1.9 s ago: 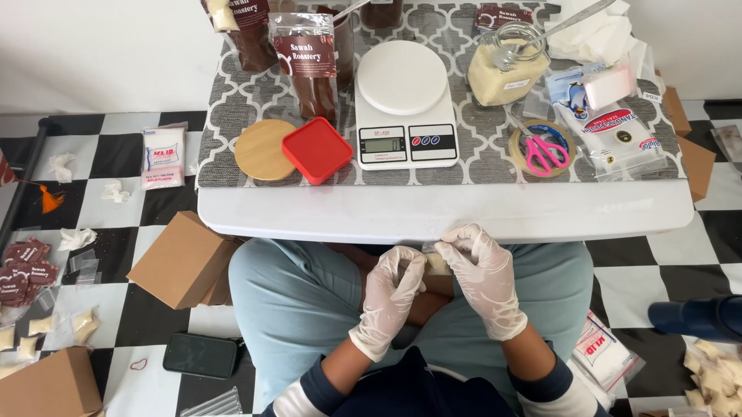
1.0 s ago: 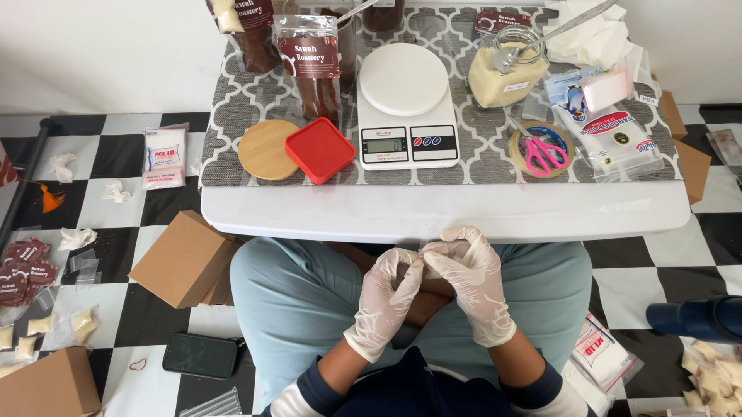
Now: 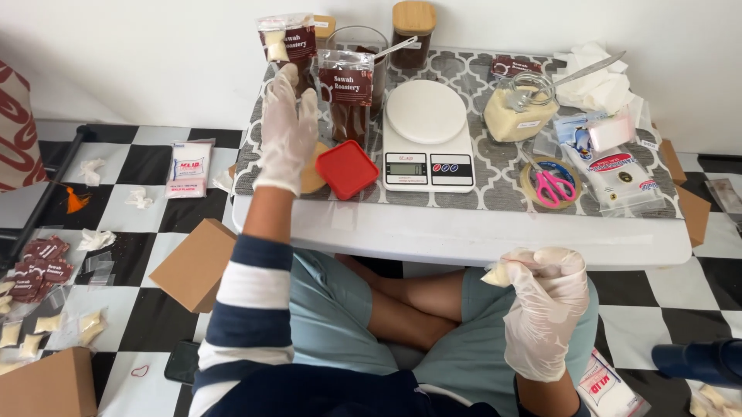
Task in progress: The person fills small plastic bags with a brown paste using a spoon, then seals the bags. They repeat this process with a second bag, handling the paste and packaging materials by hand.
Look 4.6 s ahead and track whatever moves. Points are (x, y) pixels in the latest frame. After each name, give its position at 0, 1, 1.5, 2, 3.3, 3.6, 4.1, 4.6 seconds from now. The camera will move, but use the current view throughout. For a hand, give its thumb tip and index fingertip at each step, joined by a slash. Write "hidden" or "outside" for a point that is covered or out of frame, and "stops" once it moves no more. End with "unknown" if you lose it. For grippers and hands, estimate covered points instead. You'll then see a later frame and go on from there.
small sachet of cream powder: (497, 276) (496, 216) (492, 218) (486, 228) (509, 261) (509, 265) (510, 259) (507, 256)
labelled pouch of brown coffee: (347, 95) (467, 175) (472, 222) (471, 228) (487, 236) (486, 240) (485, 245) (478, 249)
left hand: (311, 93)/(292, 67) (467, 192)/(484, 151) (488, 221)/(490, 196) (481, 227)/(490, 201) (481, 247)/(481, 246) (481, 243)/(504, 242) (485, 251)/(487, 238) (490, 248)/(485, 244)
right hand: (512, 268)/(539, 259) (513, 203)/(537, 196) (483, 200)/(520, 190) (485, 210)/(523, 202) (519, 234)/(520, 230) (526, 237)/(523, 240) (537, 238)/(518, 239) (534, 239)/(514, 238)

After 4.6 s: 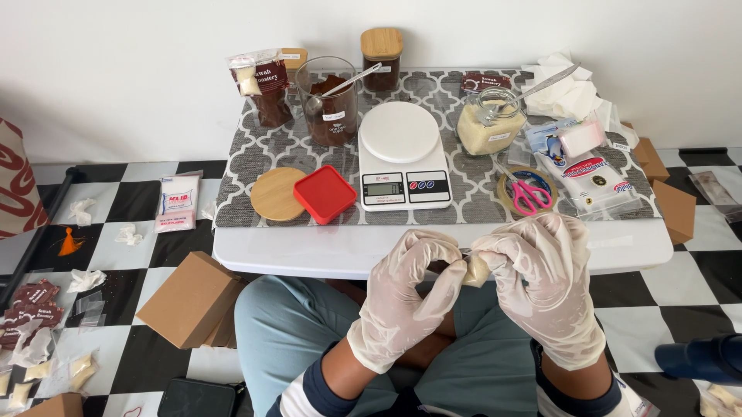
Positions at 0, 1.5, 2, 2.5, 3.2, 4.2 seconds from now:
small sachet of cream powder: (477, 270) (468, 295) (448, 263) (414, 204) (264, 131) (267, 126)
labelled pouch of brown coffee: (450, 264) (452, 283) (464, 265) (432, 208) (286, 129) (283, 123)
left hand: (458, 263)/(453, 260) (445, 273)/(453, 274) (438, 247)/(432, 244) (391, 190)/(395, 180) (293, 164)/(278, 132) (289, 145)/(267, 144)
right hand: (501, 251)/(485, 251) (484, 264)/(465, 265) (473, 239)/(465, 208) (436, 215)/(438, 187) (433, 199)/(442, 164) (484, 233)/(501, 247)

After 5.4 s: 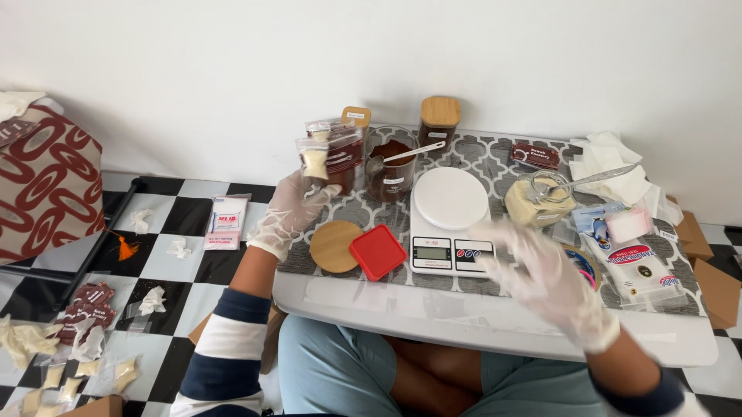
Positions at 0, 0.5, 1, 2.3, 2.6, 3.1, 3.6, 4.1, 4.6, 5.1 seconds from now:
small sachet of cream powder: (314, 162) (355, 111) (388, 63) hidden hidden hidden hidden hidden hidden hidden
labelled pouch of brown coffee: (334, 164) (372, 120) (400, 78) (404, 93) (402, 94) hidden hidden hidden hidden hidden
labelled coffee pouch with cream sachet: (334, 132) (334, 132) (334, 132) (390, 102) (390, 104) (395, 105) stops
left hand: (346, 190)/(334, 177) (369, 150)/(365, 137) (281, 221)/(279, 196) (383, 83)/(388, 79) (383, 86)/(384, 83) (380, 96)/(377, 76) (376, 94)/(374, 73) (324, 81)/(320, 67) (337, 262)/(334, 221) (429, 315)/(422, 311)
right hand: (484, 253)/(474, 235) (398, 85)/(382, 87) (422, 52)/(413, 53) (412, 83)/(410, 75) (417, 78)/(419, 76) (431, 132)/(439, 92) (442, 136)/(450, 98) (459, 112)/(468, 94) (508, 207)/(502, 174) (516, 311)/(523, 311)

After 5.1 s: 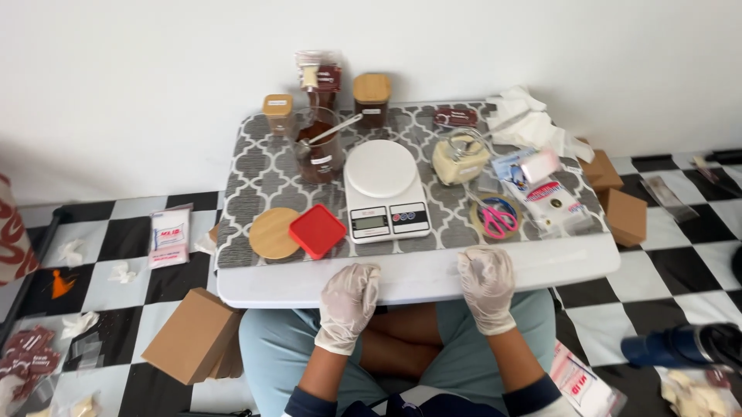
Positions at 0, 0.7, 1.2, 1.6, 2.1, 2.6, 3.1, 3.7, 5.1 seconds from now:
empty clear plastic pouch: hidden hidden hidden hidden hidden hidden (572, 226) (596, 240) (391, 330)
left hand: (382, 276)/(376, 274) (528, 236)/(525, 230) (548, 222)/(544, 210) (550, 213)/(543, 203) (559, 210)/(550, 201) (556, 243)/(558, 213) (553, 248)/(555, 216) (553, 247)/(561, 212) (408, 365)/(397, 362)
right hand: (459, 255)/(465, 254) (580, 237)/(575, 233) (571, 236)/(565, 228) (559, 220)/(559, 221) (555, 220)/(563, 218) (554, 236)/(552, 233) (568, 235)/(567, 231) (630, 270)/(625, 265) (399, 352)/(416, 356)

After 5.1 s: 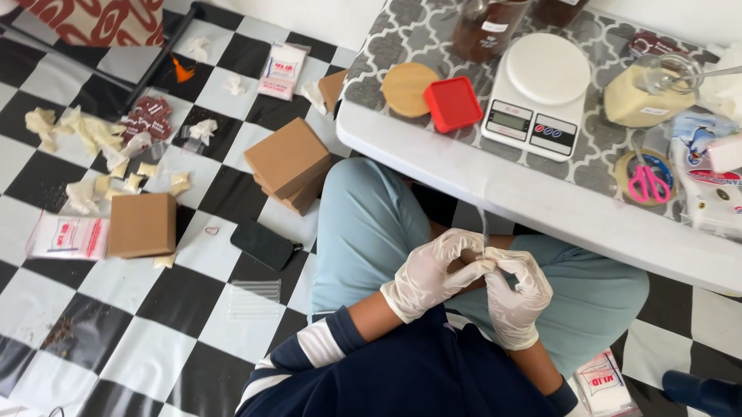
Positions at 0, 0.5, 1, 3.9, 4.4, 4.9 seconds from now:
empty clear plastic pouch: (483, 227) (484, 246) (519, 244) (587, 173) (576, 182) (568, 181)
left hand: (489, 262)/(479, 255) (475, 292)/(471, 280) (493, 286)/(498, 275) unknown
right hand: (478, 251)/(492, 263) (470, 274)/(480, 283) (483, 275)/(501, 279) (599, 235)/(601, 226) (546, 186)/(520, 149) (627, 216)/(631, 212)

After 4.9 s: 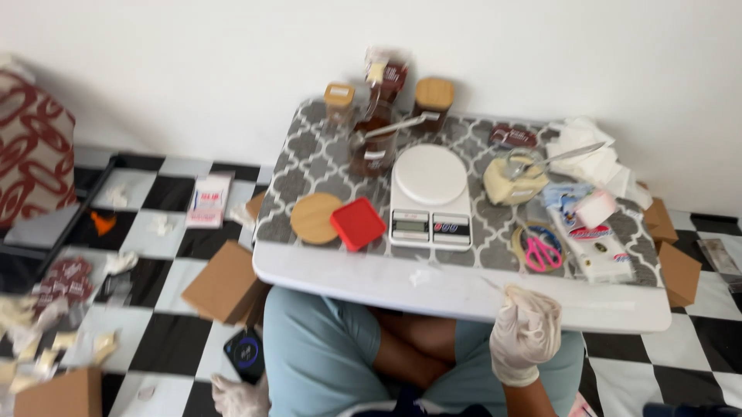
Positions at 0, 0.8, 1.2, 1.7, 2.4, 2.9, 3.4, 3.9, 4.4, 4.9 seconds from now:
empty clear plastic pouch: (458, 278) (409, 336) (413, 334) (422, 337) (435, 321) (435, 317) (431, 306) (440, 316) (440, 308) (444, 301)
left hand: (264, 366)/(205, 379) (447, 390)/(443, 367) (436, 379)/(440, 374) (458, 375)/(447, 379) (472, 342)/(471, 337) (470, 341)/(472, 331) (470, 329)/(473, 318) (470, 335)/(467, 335) (453, 330)/(441, 352) (481, 340)/(449, 365)
right hand: (511, 303)/(515, 296) (448, 363)/(454, 360) (437, 366)/(442, 363) (463, 368)/(462, 361) (464, 334)/(470, 332) (469, 332)/(467, 333) (470, 317)/(474, 325) (476, 320)/(472, 330) (468, 321)/(472, 325) (492, 310)/(469, 299)

